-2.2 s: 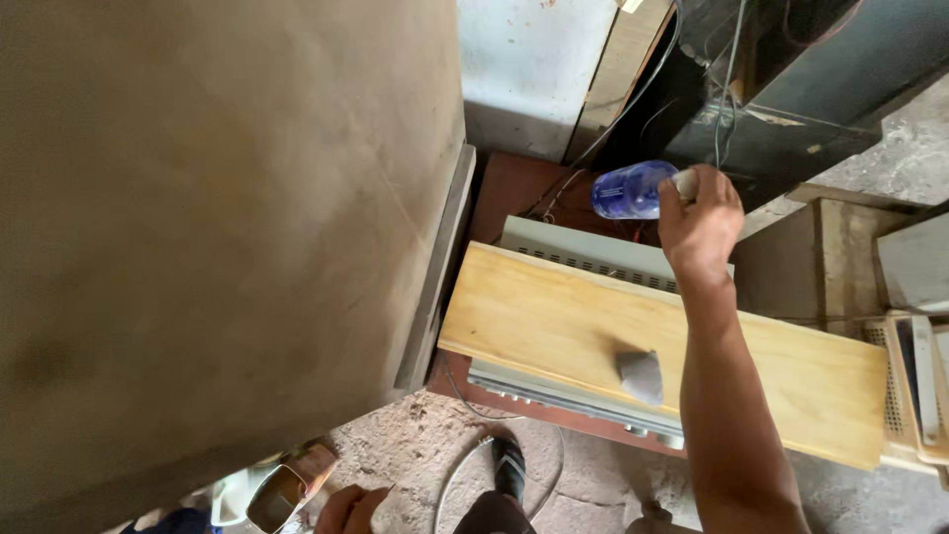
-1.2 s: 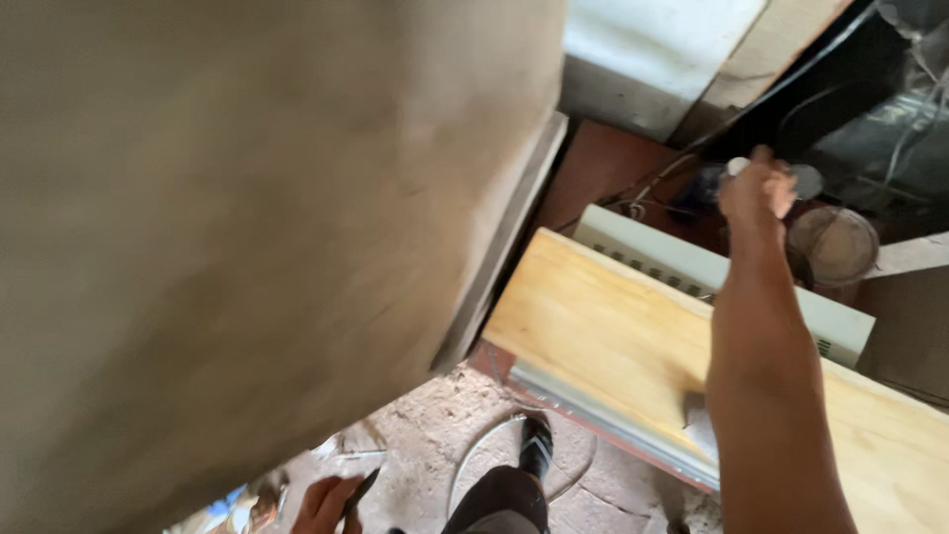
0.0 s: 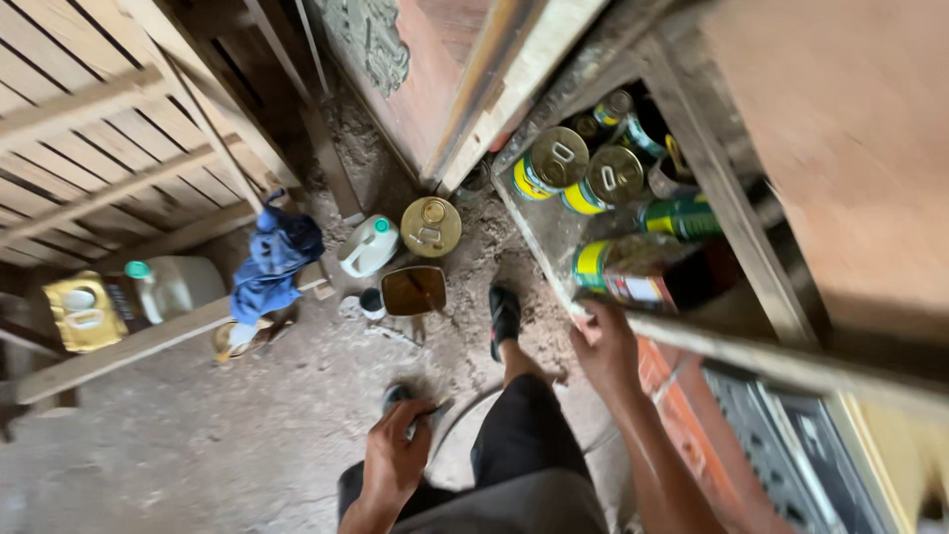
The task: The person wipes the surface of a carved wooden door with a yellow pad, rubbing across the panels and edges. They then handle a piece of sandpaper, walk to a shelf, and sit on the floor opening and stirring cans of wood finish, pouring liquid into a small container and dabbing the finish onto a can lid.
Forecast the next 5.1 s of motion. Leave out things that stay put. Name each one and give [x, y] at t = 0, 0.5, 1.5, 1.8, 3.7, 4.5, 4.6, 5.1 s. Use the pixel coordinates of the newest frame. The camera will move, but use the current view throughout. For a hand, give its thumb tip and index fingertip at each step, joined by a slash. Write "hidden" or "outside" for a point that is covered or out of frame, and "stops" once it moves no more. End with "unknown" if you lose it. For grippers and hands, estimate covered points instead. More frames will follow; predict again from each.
small yellow-label can of dark brown finish: [612, 108] [614, 143] [511, 204] [508, 194] [413, 393] [408, 472] outside outside
small brown-stained can lid: hidden hidden [518, 219] [517, 210] [428, 398] [406, 469] outside outside
white plastic tub with blue label: [675, 166] [675, 166] [675, 166] [675, 166] [601, 225] [460, 445] [450, 476] outside
small yellow-label can with stained gold lid: hidden hidden hidden hidden hidden [443, 459] [431, 492] outside
small can with gold lid: hidden hidden hidden hidden hidden [470, 432] [461, 466] [432, 514]
left hand: [422, 419]/[428, 402] [491, 279]/[492, 270] [526, 268]/[503, 224] [532, 261]/[503, 219] [453, 435]/[420, 390] [418, 482]/[383, 448] outside/[378, 533] outside
right hand: [574, 326]/[586, 302] [605, 144]/[629, 122] [562, 223]/[568, 192] [592, 140]/[600, 120] [646, 257]/[642, 259] [479, 457]/[481, 466] [468, 496]/[472, 500] outside

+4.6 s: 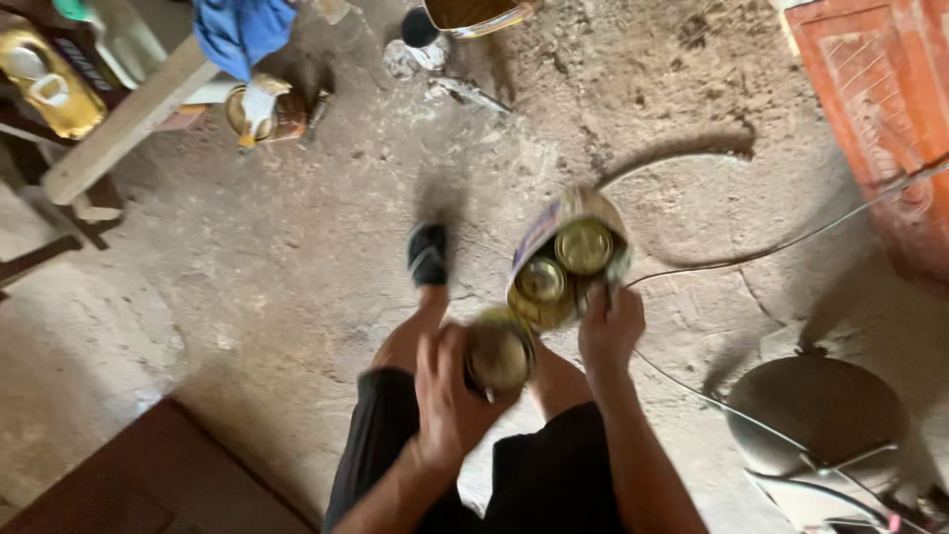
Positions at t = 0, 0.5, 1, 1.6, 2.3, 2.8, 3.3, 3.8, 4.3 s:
small metal putty knife: hidden hidden hidden hidden [462, 220] [510, 192] [491, 190] [454, 201] [446, 196]
small yellow-label can of dark brown finish: [498, 355] [343, 387] [395, 157] [408, 182] [431, 160] [443, 148] [417, 167] [400, 187] [402, 187]
small brown-stained can lid: [500, 356] [342, 385] [396, 155] [408, 181] [433, 158] [446, 146] [413, 166] [399, 186] [403, 186]
white plastic tub with blue label: [568, 260] [521, 331] [504, 173] [481, 180] stops
small yellow-label can with stained gold lid: [541, 280] [504, 356] [508, 196] [488, 204] stops
small can with gold lid: [584, 246] [542, 309] [491, 155] [480, 162] stops
left hand: [511, 381]/[459, 326] [397, 394]/[334, 350] [444, 164]/[419, 116] [354, 115]/[304, 85] [462, 220]/[458, 217] [454, 173]/[438, 124] [432, 187]/[407, 136] [423, 198]/[390, 153] [428, 197]/[396, 153]
right hand: [598, 284]/[604, 291] [557, 346]/[569, 346] [525, 156]/[534, 170] [493, 225]/[503, 221] [494, 177]/[474, 194] [498, 209]/[517, 203] [493, 213]/[507, 197] [462, 218]/[466, 206] [457, 215]/[454, 196]

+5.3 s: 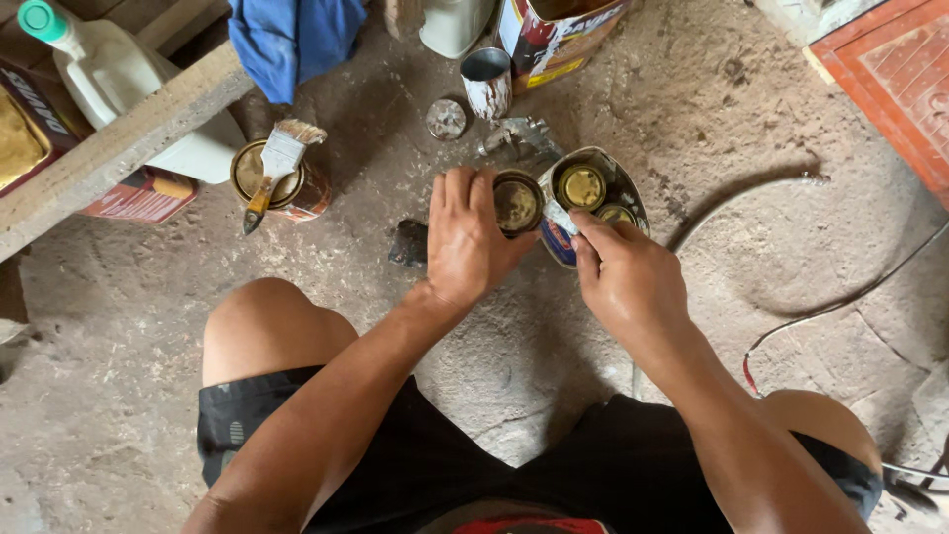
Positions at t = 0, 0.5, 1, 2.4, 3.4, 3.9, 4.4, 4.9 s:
small metal putty knife: [565, 221] [562, 228] [574, 228] [636, 208] [632, 215] [641, 216] [651, 223] [685, 221]
small yellow-label can of dark brown finish: [513, 203] [513, 208] [512, 228] [504, 256] [512, 276] stops
small brown-stained can lid: [515, 202] [514, 207] [514, 227] hidden [497, 264] [476, 253] [443, 300] [448, 296]
left hand: [530, 235]/[489, 169] [526, 237]/[494, 170] [520, 260]/[501, 195] [497, 267]/[486, 257] [495, 273]/[495, 251] [457, 248]/[472, 239] [422, 297]/[426, 278] [409, 379]/[390, 359]
right hand: [577, 241]/[573, 214] [570, 251]/[562, 230] [588, 248]/[580, 228] [644, 228]/[644, 201] [643, 240]/[640, 219] [653, 239]/[651, 214] [657, 239]/[656, 215] [691, 236]/[690, 213]

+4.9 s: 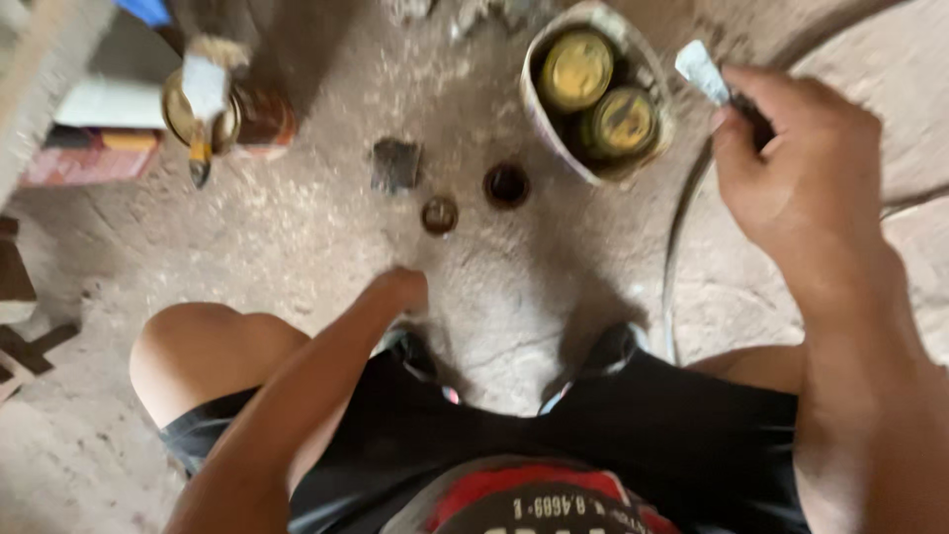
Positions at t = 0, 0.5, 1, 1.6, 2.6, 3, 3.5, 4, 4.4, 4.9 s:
small metal putty knife: [718, 86] [807, 44] [808, 56] [796, 60] [783, 61] [760, 65] [619, 121] [494, 170] [528, 272] [505, 279]
small yellow-label can with stained gold lid: [623, 123] [648, 121] [535, 84] [472, 107] [458, 117] stops
small yellow-label can of red tint: hidden hidden hidden hidden hidden hidden [449, 209] [452, 272] [473, 267] [485, 266]
small can lid with red underside: hidden hidden hidden hidden hidden hidden [438, 217] [454, 273] [476, 267] hidden
left hand: [424, 298]/[404, 279] [607, 141]/[613, 75] [514, 135]/[462, 51] [498, 112]/[469, 37] [560, 81]/[554, 82] [562, 84]/[563, 79] [459, 247]/[397, 205] [457, 301]/[438, 267] [465, 278]/[465, 255] [476, 275]/[475, 266]
right hand: [726, 109]/[726, 71] [810, 90]/[828, 32] [810, 104]/[833, 46] [799, 109]/[823, 65] [795, 117]/[810, 68] [777, 122]/[785, 88] [562, 80]/[558, 55] [531, 191]/[511, 158] [542, 291]/[540, 273] [515, 304]/[517, 283]

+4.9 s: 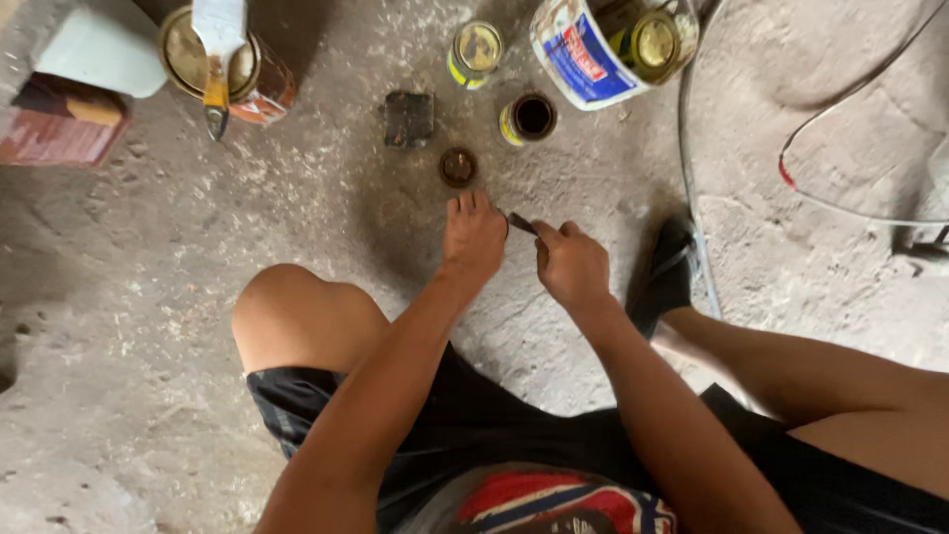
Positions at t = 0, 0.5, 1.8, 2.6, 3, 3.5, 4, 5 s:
small metal putty knife: [525, 224] [522, 230] [527, 229] [524, 235] [538, 229] [525, 241] [547, 246] [547, 246]
small yellow-label can of red tint: [497, 221] [496, 224] hidden hidden [481, 228] [481, 228] [486, 226] [554, 109]
small can lid with red underside: hidden hidden hidden hidden [427, 185] [395, 192] stops
left hand: [488, 233]/[484, 226] [488, 230]/[482, 219] [486, 230]/[478, 220] [483, 235]/[477, 213] [451, 200]/[442, 172] [441, 239]/[433, 186] [481, 253]/[476, 201] [560, 163]/[551, 62]
right hand: [540, 246]/[537, 226] [539, 249]/[535, 231] [539, 244]/[534, 228] [533, 249]/[526, 240] [542, 238]/[546, 225] [544, 232]/[543, 199] [555, 222]/[547, 196] [655, 198]/[610, 146]

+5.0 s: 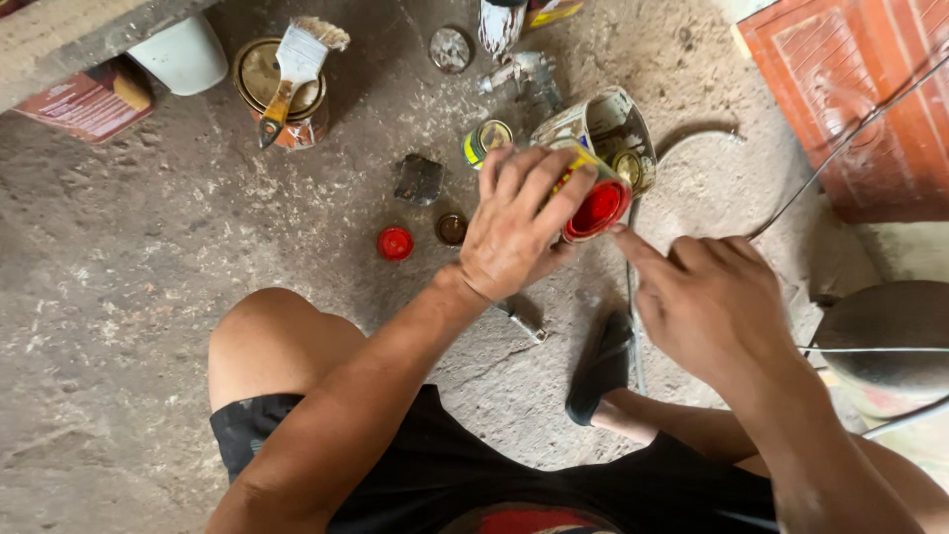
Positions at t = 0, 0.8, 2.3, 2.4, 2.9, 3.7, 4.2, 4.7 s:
small brown-stained can lid: [451, 228] [451, 228] [451, 228] [451, 228] [470, 233] [500, 239] [612, 227] [642, 243]
small yellow-label can of red tint: [589, 200] [574, 212] [365, 196] stops
left hand: [568, 245]/[592, 168] [560, 255]/[579, 181] [365, 221]/[347, 173] [394, 220]/[390, 177] [468, 229]/[470, 207] [511, 228]/[497, 210] [581, 219]/[582, 208] [601, 252]/[609, 232]
right hand: [647, 283]/[618, 237] [608, 268]/[583, 228] [463, 268]/[455, 232] [465, 269]/[456, 234] [589, 252]/[578, 215] [712, 287]/[726, 229] [663, 253]/[699, 187] [659, 268]/[691, 175]

